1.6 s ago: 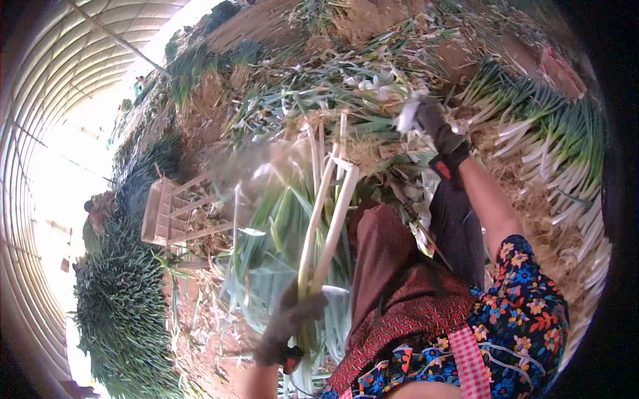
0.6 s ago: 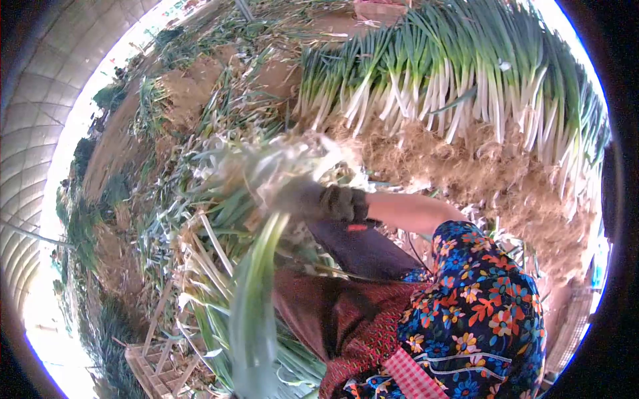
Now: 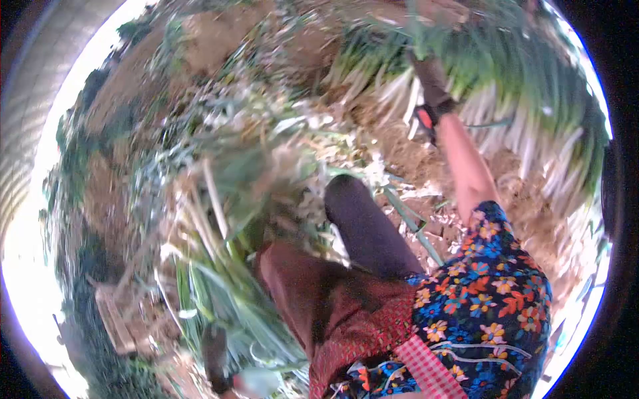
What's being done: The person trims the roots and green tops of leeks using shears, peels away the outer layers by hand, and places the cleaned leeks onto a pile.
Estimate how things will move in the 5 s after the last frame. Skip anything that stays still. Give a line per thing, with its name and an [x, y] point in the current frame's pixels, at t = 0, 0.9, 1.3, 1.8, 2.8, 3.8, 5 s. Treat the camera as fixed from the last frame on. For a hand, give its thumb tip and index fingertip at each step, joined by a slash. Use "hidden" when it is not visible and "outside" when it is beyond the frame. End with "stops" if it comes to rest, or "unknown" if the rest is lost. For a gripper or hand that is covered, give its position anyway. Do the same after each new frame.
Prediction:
thick bunch of peeled leeks: hidden [223, 255] [224, 256] [179, 284] [191, 330] [199, 333] [226, 359]
left hand: [223, 329]/[215, 322] [229, 249]/[220, 252] [230, 250]/[226, 254] [188, 287]/[185, 282] [202, 323]/[200, 319] [205, 331]/[207, 319] [229, 361]/[242, 356]
right hand: [409, 50]/[426, 46] [297, 254]/[287, 242] [299, 256]/[288, 242] [267, 260]/[260, 245] [211, 241]/[223, 239] [235, 211]/[234, 205] [223, 209]/[205, 189]

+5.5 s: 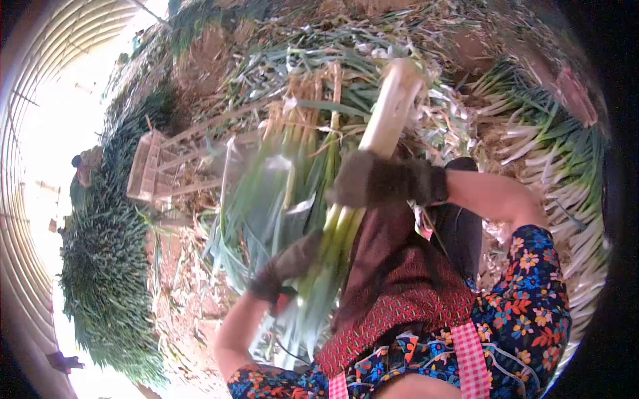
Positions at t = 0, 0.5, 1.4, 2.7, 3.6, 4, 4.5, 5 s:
thick bunch of peeled leeks: [346, 211] [462, 128] [468, 169] [561, 120] [549, 129] stops
metal trimming tool with hose: hidden hidden hidden hidden [420, 211] [436, 179] [402, 84] [388, 147]
loose green leek leaf: hidden [216, 214] [338, 87] hidden hidden hidden hidden hidden
left hand: [313, 257]/[318, 234] [220, 219]/[220, 217] [295, 102]/[297, 104] [289, 173]/[295, 164] [301, 208]/[295, 190] [379, 188]/[381, 173] [426, 124]/[424, 113] [410, 183]/[409, 177]
right hand: [348, 196]/[350, 191] [471, 142]/[471, 123] [483, 203]/[478, 194] [566, 124]/[569, 133] [421, 228]/[424, 217] [443, 174]/[433, 188] [423, 176]/[422, 162] [386, 166]/[384, 139]

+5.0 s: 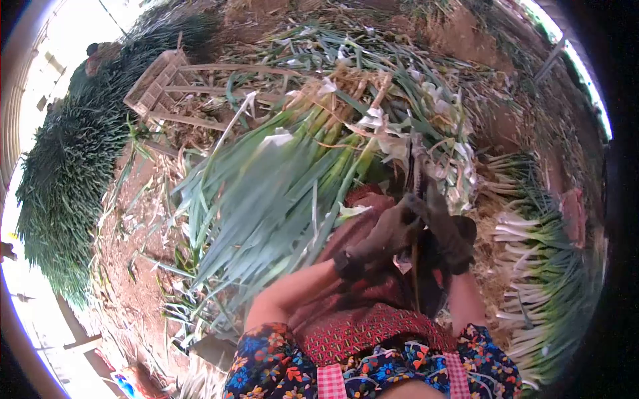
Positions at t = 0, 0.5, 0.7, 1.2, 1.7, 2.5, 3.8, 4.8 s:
metal trimming tool with hose: [418, 175] [390, 151] [367, 175] [368, 162] [386, 141] [385, 130] [388, 127] [356, 158]
single long leek: [357, 155] [357, 155] [357, 155] [348, 142] [351, 141] [354, 148] [364, 166] [361, 161]
left hand: [421, 216]/[420, 210] [371, 187]/[368, 183] [347, 166]/[342, 164] [350, 157]/[342, 152] [355, 152]/[343, 149] [354, 169]/[341, 168] [362, 192]/[354, 181] [319, 143]/[312, 144]
right hand: [412, 191]/[419, 166] [382, 181]/[389, 153] [371, 207]/[381, 172] [373, 186]/[372, 159] [390, 162]/[397, 144] [381, 142]/[388, 135] [388, 154]/[393, 136] [362, 180]/[366, 160]

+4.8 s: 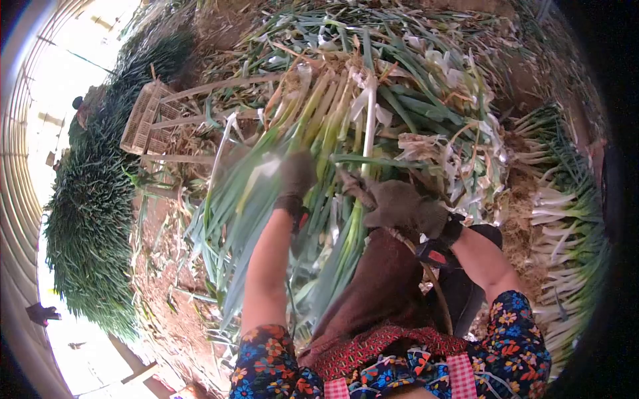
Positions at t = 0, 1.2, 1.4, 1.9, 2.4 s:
metal trimming tool with hose: [355, 188] [366, 177] [378, 157] [368, 138] [384, 113]
single long leek: [316, 155] [328, 149] [329, 157] [324, 155] [318, 133]
left hand: [314, 163]/[307, 164] [325, 159]/[317, 156] [327, 170]/[317, 168] [318, 172]/[309, 168] [318, 154]/[310, 153]
right hand: [365, 217]/[370, 185] [377, 203]/[383, 161] [381, 184]/[390, 148] [371, 164]/[382, 134] [384, 146]/[390, 109]

